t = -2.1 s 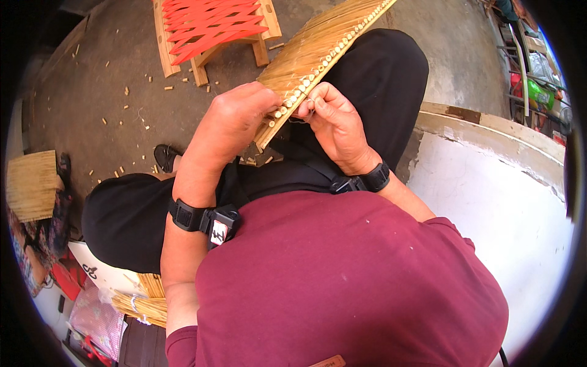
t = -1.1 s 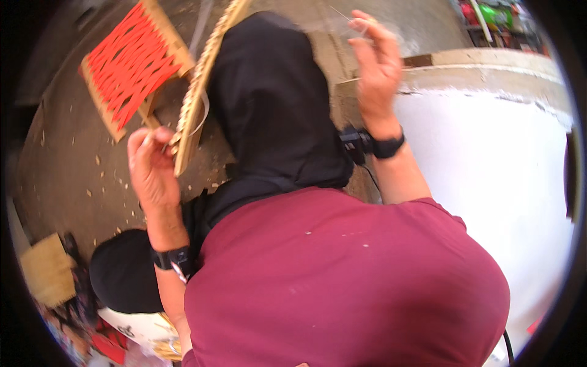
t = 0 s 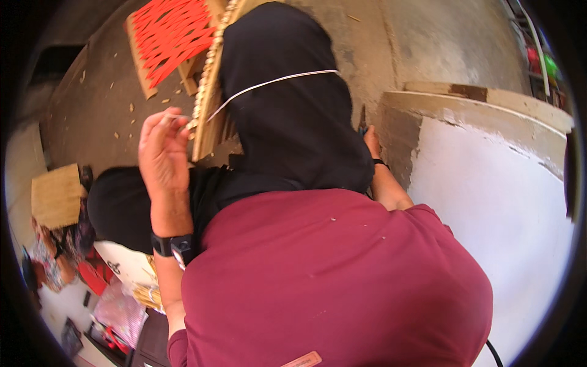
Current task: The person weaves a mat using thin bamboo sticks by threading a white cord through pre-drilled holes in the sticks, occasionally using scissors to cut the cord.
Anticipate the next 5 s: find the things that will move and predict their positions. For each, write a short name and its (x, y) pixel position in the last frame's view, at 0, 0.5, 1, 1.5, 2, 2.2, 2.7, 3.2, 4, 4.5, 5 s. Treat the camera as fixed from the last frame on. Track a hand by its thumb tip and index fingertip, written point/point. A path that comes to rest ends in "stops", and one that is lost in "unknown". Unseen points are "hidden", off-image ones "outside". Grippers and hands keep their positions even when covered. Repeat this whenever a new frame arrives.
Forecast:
bamboo stick mat: (216, 57) (216, 57) (216, 57) (216, 57) (216, 57) (216, 57) (230, 56) (231, 55) (185, 96) stops
white cord: (271, 82) (265, 90) (257, 93) (256, 93) (253, 92) (253, 92) (253, 92) (309, 113) (218, 156) (173, 158) (240, 170)
blue-handled scissors: (363, 124) (421, 56) (251, 174) (233, 166) (255, 158) (409, 70) hidden hidden hidden hidden hidden
left hand: (164, 119)/(167, 112) (178, 134)/(182, 133) (192, 145)/(193, 147) (192, 143)/(193, 146) (178, 138)/(183, 141) (192, 137)/(193, 129) (242, 140)/(216, 108) (228, 130)/(215, 108) (189, 168)/(188, 120) (121, 176)/(123, 178) (164, 180)/(197, 117)
right hand: (361, 137)/(369, 131) (419, 85)/(390, 52) (256, 198)/(269, 190) (231, 185)/(242, 174) (257, 183)/(246, 148) (387, 86)/(388, 68) (370, 113)/(371, 109) (234, 131)/(238, 118) (230, 157)/(237, 157) (278, 109)/(279, 117) (263, 141)/(261, 148)

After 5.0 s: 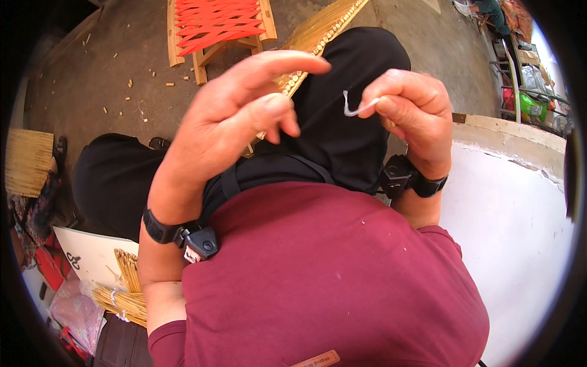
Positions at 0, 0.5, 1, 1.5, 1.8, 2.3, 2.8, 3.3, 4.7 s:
white cord: (353, 112) (382, 80) (265, 68) (271, 35) (260, 56) (257, 98) (261, 90) (251, 98) (226, 84)
left hand: (290, 96)/(310, 65) (277, 135)/(271, 138) (213, 67)/(243, 59) (247, 92)/(264, 97) (232, 91)/(240, 97) (243, 105)/(244, 104) (245, 117)/(232, 119) (213, 98)/(197, 97) (27, 181)/(24, 175)
right hand: (375, 96)/(366, 103) (423, 28)/(396, 37) (292, 46)/(287, 63) (297, 11)/(288, 27) (298, 38)/(297, 47) (274, 103)/(276, 115) (292, 72)/(287, 90) (288, 98)/(288, 113) (394, 89)/(388, 94)

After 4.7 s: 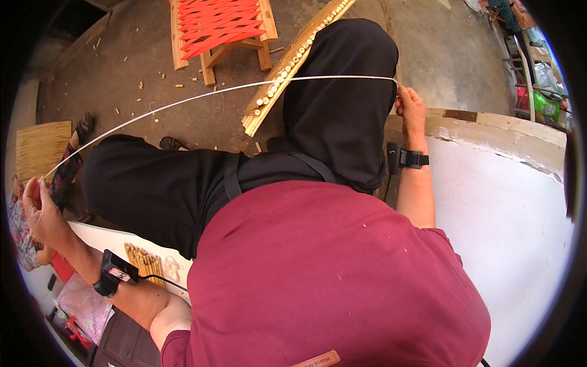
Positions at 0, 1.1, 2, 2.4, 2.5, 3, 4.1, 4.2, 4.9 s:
bamboo stick mat: (293, 57) (293, 57) (293, 57) (293, 57) (293, 57) (307, 28) (155, 88) (155, 86) (135, 132)
white cord: (220, 91) (206, 122) (338, 98) (360, 97) (356, 99) (335, 100) (174, 116) (154, 92) (224, 64)
left hand: (39, 184)/(36, 179) (65, 187)/(58, 180) (112, 151)/(107, 144) (247, 139)/(224, 99) (253, 134)/(234, 92) (265, 108)/(256, 81) (104, 112)/(61, 114) (107, 116)/(72, 116) (104, 136)/(89, 129)
right hand: (400, 86)/(394, 92) (396, 91)/(388, 88) (399, 99)/(388, 93) (400, 95)/(387, 89) (397, 94)/(384, 89) (383, 87)/(369, 84) (219, 96)/(223, 95) (215, 91)/(218, 91) (388, 13)/(386, 14)

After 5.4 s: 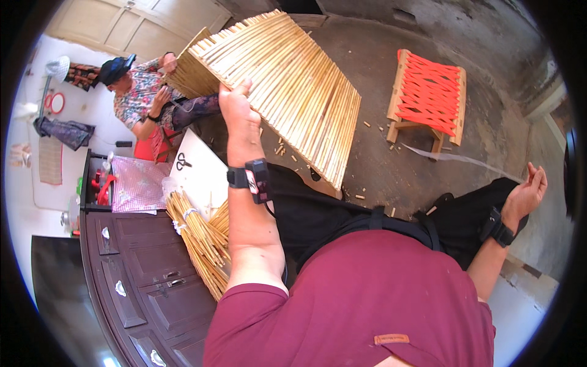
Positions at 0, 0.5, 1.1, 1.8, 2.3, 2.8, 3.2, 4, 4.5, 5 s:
bamboo stick mat: (289, 92) (263, 50) (330, 120) (318, 123) (341, 143) (344, 142) (326, 133) (319, 126) stops
white cord: (463, 159) (461, 161) (457, 165) (420, 150) (423, 159) (426, 158) (426, 144) (424, 152) stops
long metal needle: hidden hidden (386, 114) (369, 104) (402, 150) (401, 148) (374, 137) (361, 114) stops
left hand: (249, 79)/(237, 66) (238, 51)/(234, 36) (324, 116)/(331, 100) (351, 106)/(336, 102) (364, 155)/(350, 149) (359, 158)/(351, 149) (357, 127)/(342, 124) (351, 108)/(335, 107) stops
right hand: (540, 174)/(539, 169) (514, 160)/(513, 156) (400, 126)/(400, 126) (376, 116)/(370, 107) (403, 160)/(400, 157) (402, 157)/(398, 156) (385, 140)/(385, 143) (368, 125)/(362, 112) (366, 126)/(359, 110) (365, 125)/(358, 105)

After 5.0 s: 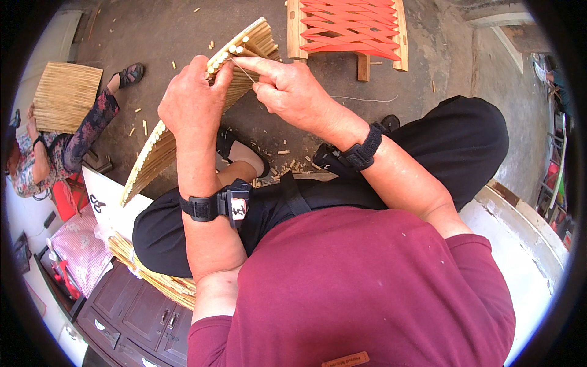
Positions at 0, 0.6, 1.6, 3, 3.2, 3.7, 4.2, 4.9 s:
bamboo stick mat: (194, 103) (198, 108) (372, 52) (372, 74) (373, 72) (369, 70) (375, 70) (383, 63)
white cord: (363, 99) (364, 98) (340, 133) hidden hidden hidden hidden hidden
left hand: (227, 65)/(204, 74) (227, 82)/(211, 80) (345, 107)/(362, 93) (344, 113)/(347, 113) (347, 112)/(350, 112) (347, 113)/(348, 112) (349, 111)/(351, 110) (351, 101)/(355, 103)
right hand: (258, 85)/(236, 57) (262, 90)/(243, 71) (366, 122)/(360, 98) (353, 131)/(341, 117) (355, 133)/(341, 120) (357, 127)/(346, 111) (356, 132)/(346, 112) (372, 130)/(366, 133)

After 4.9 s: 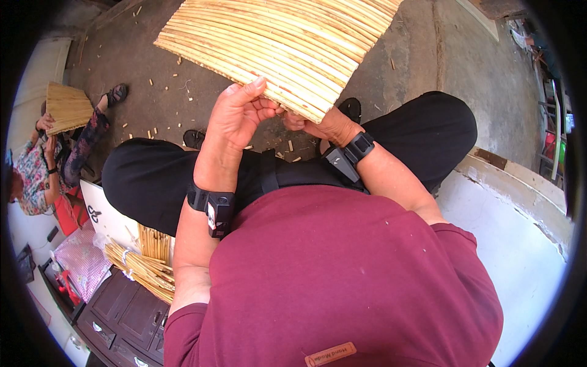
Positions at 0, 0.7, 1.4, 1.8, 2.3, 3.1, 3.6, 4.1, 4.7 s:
bamboo stick mat: (284, 39) (289, 40) (284, 40) (280, 40) (285, 50) (299, 26) (282, 17) (282, 17) (293, 28)
white cord: hidden hidden hidden hidden hidden (251, 113) (240, 113) (258, 62) outside
left hand: (259, 78)/(269, 80) (261, 82)/(272, 82) (260, 82)/(268, 81) (259, 83)/(269, 84) (236, 84)/(242, 78) (222, 80)/(234, 76) (234, 81)/(237, 78) (235, 83)/(235, 76) (231, 77)/(234, 70)
right hand: (289, 101)/(286, 105) (291, 95)/(282, 88) (285, 98)/(281, 104) (283, 97)/(277, 104) (311, 143)/(307, 135) (232, 72)/(228, 63) (226, 77)/(225, 74) (187, 94)/(185, 96) unknown

